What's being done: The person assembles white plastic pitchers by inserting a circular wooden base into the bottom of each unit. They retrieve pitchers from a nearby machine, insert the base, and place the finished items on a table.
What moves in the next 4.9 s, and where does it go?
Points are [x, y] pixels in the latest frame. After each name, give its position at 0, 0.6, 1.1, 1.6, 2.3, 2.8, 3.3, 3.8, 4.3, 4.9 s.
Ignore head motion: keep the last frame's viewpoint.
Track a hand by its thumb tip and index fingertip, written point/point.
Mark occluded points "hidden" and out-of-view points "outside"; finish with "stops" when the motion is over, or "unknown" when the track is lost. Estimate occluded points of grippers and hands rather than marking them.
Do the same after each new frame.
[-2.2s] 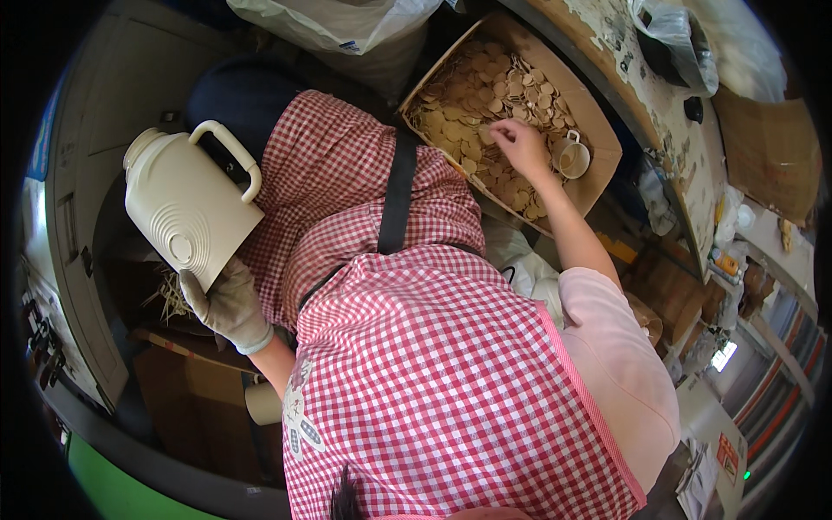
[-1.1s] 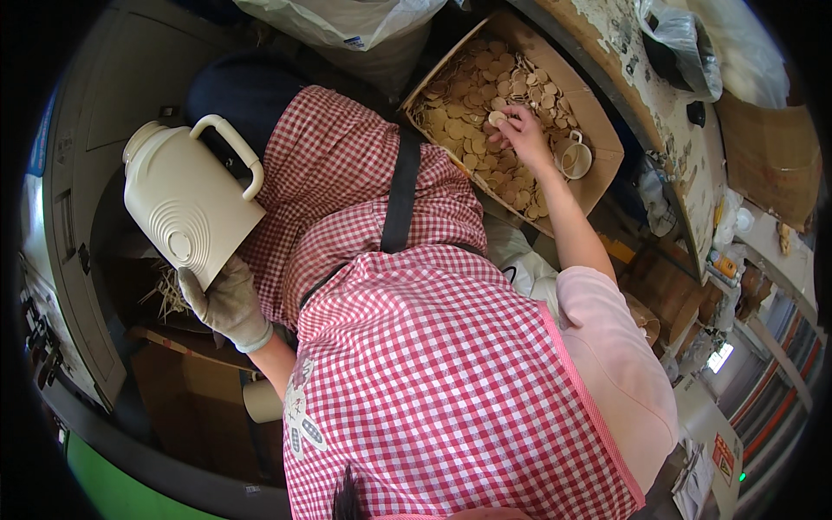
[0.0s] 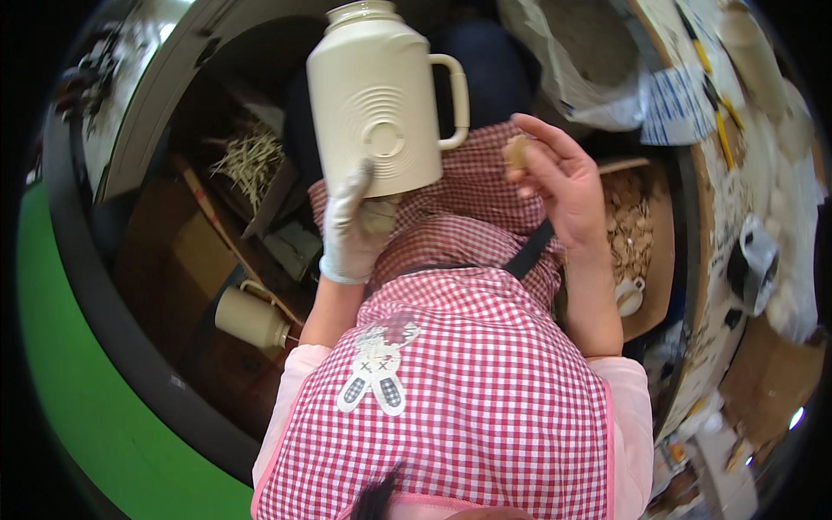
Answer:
cream plastic pitcher: [374, 104] [376, 106] [382, 112] [354, 98] [364, 80] [365, 100] [400, 106] [391, 107] [388, 109] [382, 135]
round wooden disc: [516, 152] [404, 145] [403, 159] [356, 149] [333, 116] [321, 135] [375, 134] [372, 137] [371, 138] [370, 167]
yellow and black knife: [695, 45] [695, 45] [695, 45] [695, 45] [695, 45] [695, 45] [686, 18] [433, 133] [408, 146] [545, 83]
left hand: [357, 170]/[366, 138] [395, 185]/[386, 150] [399, 180]/[389, 136] [345, 176]/[329, 146] [336, 155]/[330, 116] [319, 152]/[321, 122] [359, 151]/[364, 131] [361, 147]/[371, 131] [361, 150]/[369, 131] [379, 173]/[366, 140]
right hand: [531, 152]/[518, 128] [409, 141]/[420, 144] [406, 151]/[443, 141] [356, 148]/[408, 115] [347, 133]/[397, 102] [484, 82]/[500, 77] [678, 17]/outside [445, 154]/[428, 120] [431, 169]/[403, 128] [514, 12]/[500, 11]

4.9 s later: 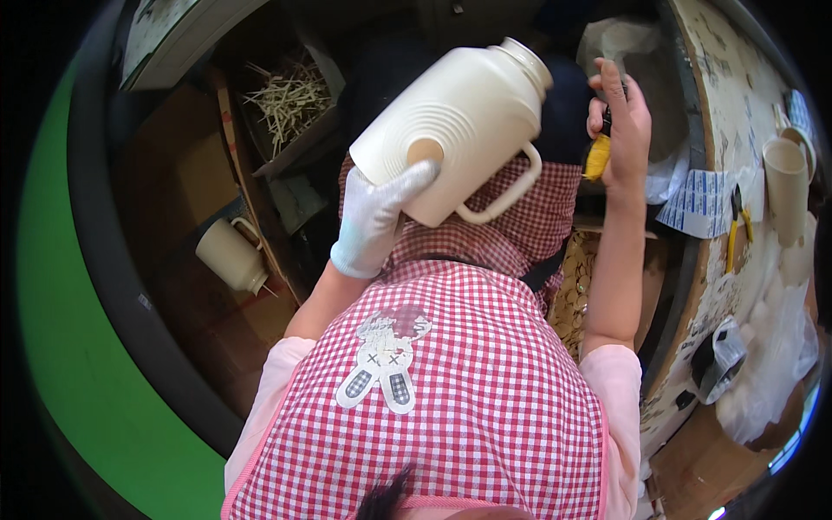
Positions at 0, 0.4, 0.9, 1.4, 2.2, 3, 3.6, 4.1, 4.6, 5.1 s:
cream plastic pitcher: [449, 130] [448, 125] [425, 130] [442, 124] [440, 125] [448, 115] [484, 119] [466, 113] hidden hidden
round wooden disc: [425, 155] [390, 158] [435, 131] [461, 128] [464, 126] [484, 126] [417, 142] [435, 160] hidden hidden
yellow and black knife: [602, 140] [577, 154] hidden hidden hidden hidden [583, 203] [609, 175] [742, 148] [744, 177]
left hand: [435, 165]/[428, 127] [402, 158]/[393, 132] [417, 153]/[419, 136] [452, 155]/[450, 139] [456, 151]/[455, 132] [479, 155]/[478, 147] [410, 133]/[409, 114] [391, 118]/[389, 58] unknown
right hand: [606, 71]/[590, 62] [553, 112]/[580, 72] [557, 119]/[543, 87] [494, 181]/[476, 141] [492, 181]/[477, 139] [505, 193]/[489, 134] [604, 141]/[599, 110] [669, 84]/[616, 69] [737, 131]/[748, 121] [680, 93]/[677, 77]

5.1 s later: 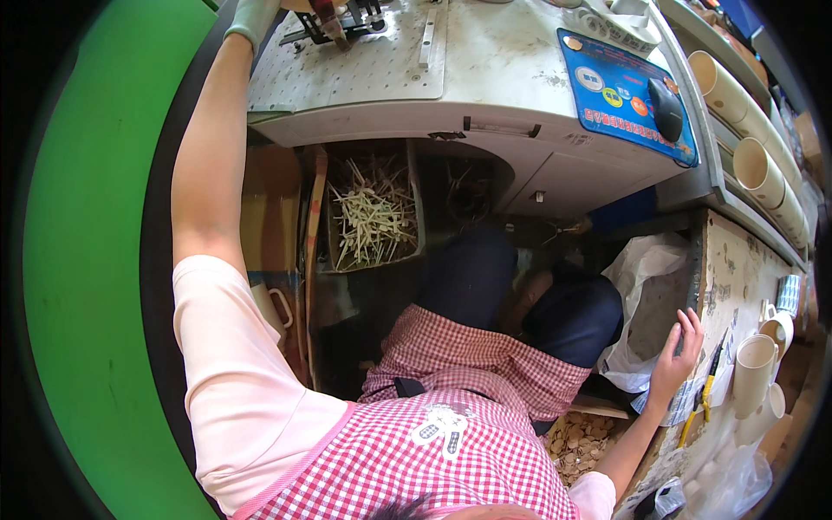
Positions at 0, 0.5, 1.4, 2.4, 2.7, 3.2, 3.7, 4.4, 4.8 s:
cream plastic pitcher: [299, 4] outside outside stops
cream plastic pitcher: [268, 312] [268, 312] [448, 313] [401, 296] [385, 286] [379, 286] [410, 281] [262, 177] [327, 273]
yellow and black knife: [711, 374] [711, 374] [711, 374] [511, 350] [496, 338] [494, 402] [482, 390] [708, 366] [710, 373]
thin cream plastic sprue: [284, 368] [284, 368] [490, 289] [401, 327] [450, 365] [403, 363] [447, 361] hidden hidden
left hand: outside [245, 234]/[235, 218] [473, 398]/[487, 326] [456, 373]/[460, 344] [467, 376]/[472, 361] [441, 377]/[439, 368] [444, 377]/[440, 364] [250, 222]/[254, 230] [379, 266]/[350, 210]
right hand: [679, 326]/[682, 312] [650, 358]/[654, 340] [520, 409]/[547, 326] [514, 357]/[525, 349] [490, 347]/[503, 350] [483, 379]/[484, 410] [458, 366]/[466, 394] [704, 343]/[710, 343] [626, 275]/[626, 281]

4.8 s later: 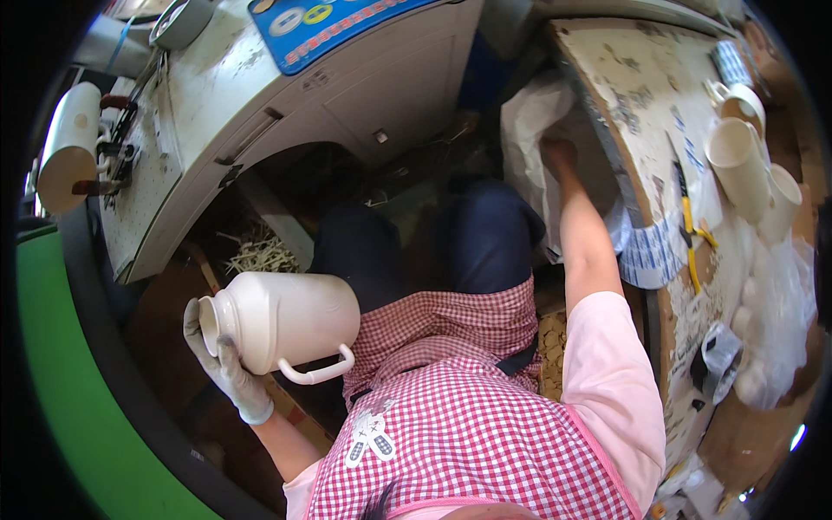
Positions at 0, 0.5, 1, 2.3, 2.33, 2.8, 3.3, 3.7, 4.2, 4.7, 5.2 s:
cream plastic pitcher: [70, 149] [70, 149] [70, 149] [70, 149] [70, 149] [70, 149] outside outside hidden hidden hidden
cream plastic pitcher: [283, 321] [286, 332] [302, 373] [343, 361] [343, 365] [266, 312] [314, 293] [323, 252] [344, 245] [366, 246] [392, 262]
left hand: [219, 339]/[198, 302] [316, 358]/[214, 291] [348, 375]/[247, 343] [276, 342]/[266, 320] [281, 340]/[289, 330] [257, 361]/[264, 325] [277, 349]/[275, 305] [276, 310]/[283, 270] [298, 301]/[307, 268] [333, 294]/[337, 264] [349, 301]/[367, 277]
right hand: [540, 141]/[545, 146] [578, 172]/[586, 168] [369, 347]/[355, 330] [352, 296]/[367, 289] [342, 287]/[358, 278] [81, 145]/[103, 109] unknown

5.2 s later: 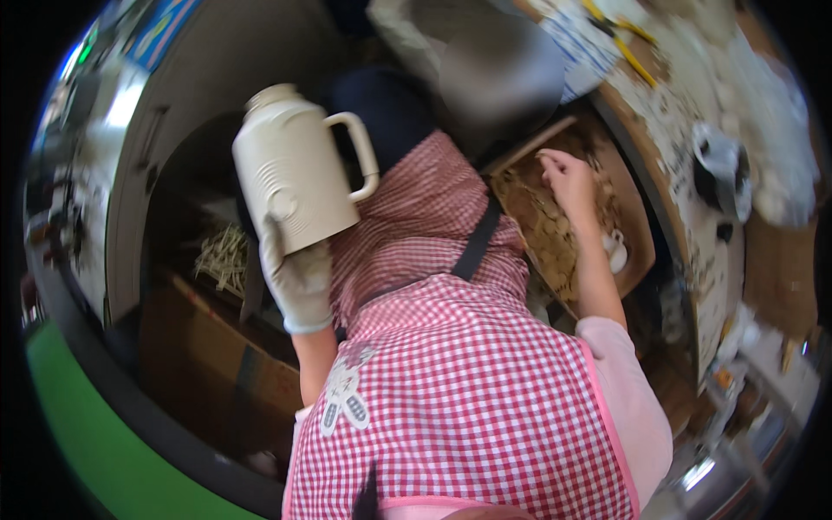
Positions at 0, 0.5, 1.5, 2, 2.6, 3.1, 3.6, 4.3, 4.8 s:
cream plastic pitcher: [294, 172] [275, 182] [289, 180] [276, 190] [279, 173] [254, 197] [250, 198] [265, 198] [251, 181]
round wooden disc: [541, 156] [300, 207] [327, 210] [302, 219] [277, 207] [251, 204] [257, 195] [273, 188] [273, 180]
yellow and black knife: outside outside outside outside outside outside [246, 214] hidden hidden
left hand: [265, 224]/[279, 198] [284, 229]/[293, 201] [312, 218]/[301, 201] [287, 224]/[280, 205] [282, 206]/[269, 192] [237, 233]/[248, 201] [247, 228]/[258, 201] [261, 216]/[277, 195] [271, 201]/[284, 190]
right hand: [540, 163]/[537, 154] [307, 205]/[308, 198] [323, 189]/[340, 196] [298, 205]/[337, 178] [346, 100]/[363, 78] outside [287, 205]/[247, 196] [314, 198]/[266, 190] [314, 160]/[284, 128]

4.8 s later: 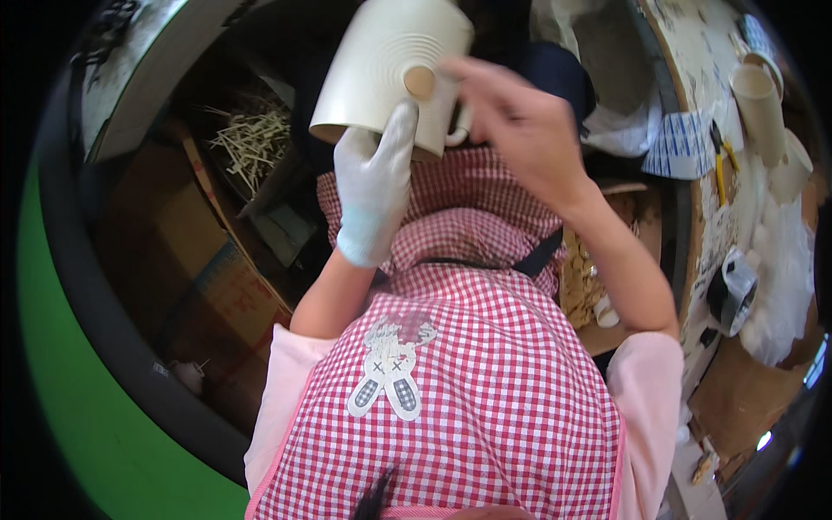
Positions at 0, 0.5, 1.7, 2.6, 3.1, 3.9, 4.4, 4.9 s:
cream plastic pitcher: [393, 68] [417, 64] hidden hidden hidden hidden hidden hidden
cream plastic pitcher: [187, 376] [187, 376] hidden hidden [195, 340] [182, 268] [255, 174] [350, 225]
round wooden disc: [419, 82] [356, 125] hidden hidden hidden hidden hidden hidden
yellow and black knife: hidden [550, 79] hidden hidden hidden [713, 70] stops
left hand: [412, 102]/[416, 100] [299, 119]/[319, 93] unknown
right hand: [482, 93]/[476, 44] outside [712, 32]/[720, 21] [556, 82]/[549, 54] [508, 92]/[497, 72] [440, 15]/[412, 18] [381, 236]/[356, 145] [513, 112]/[507, 79]

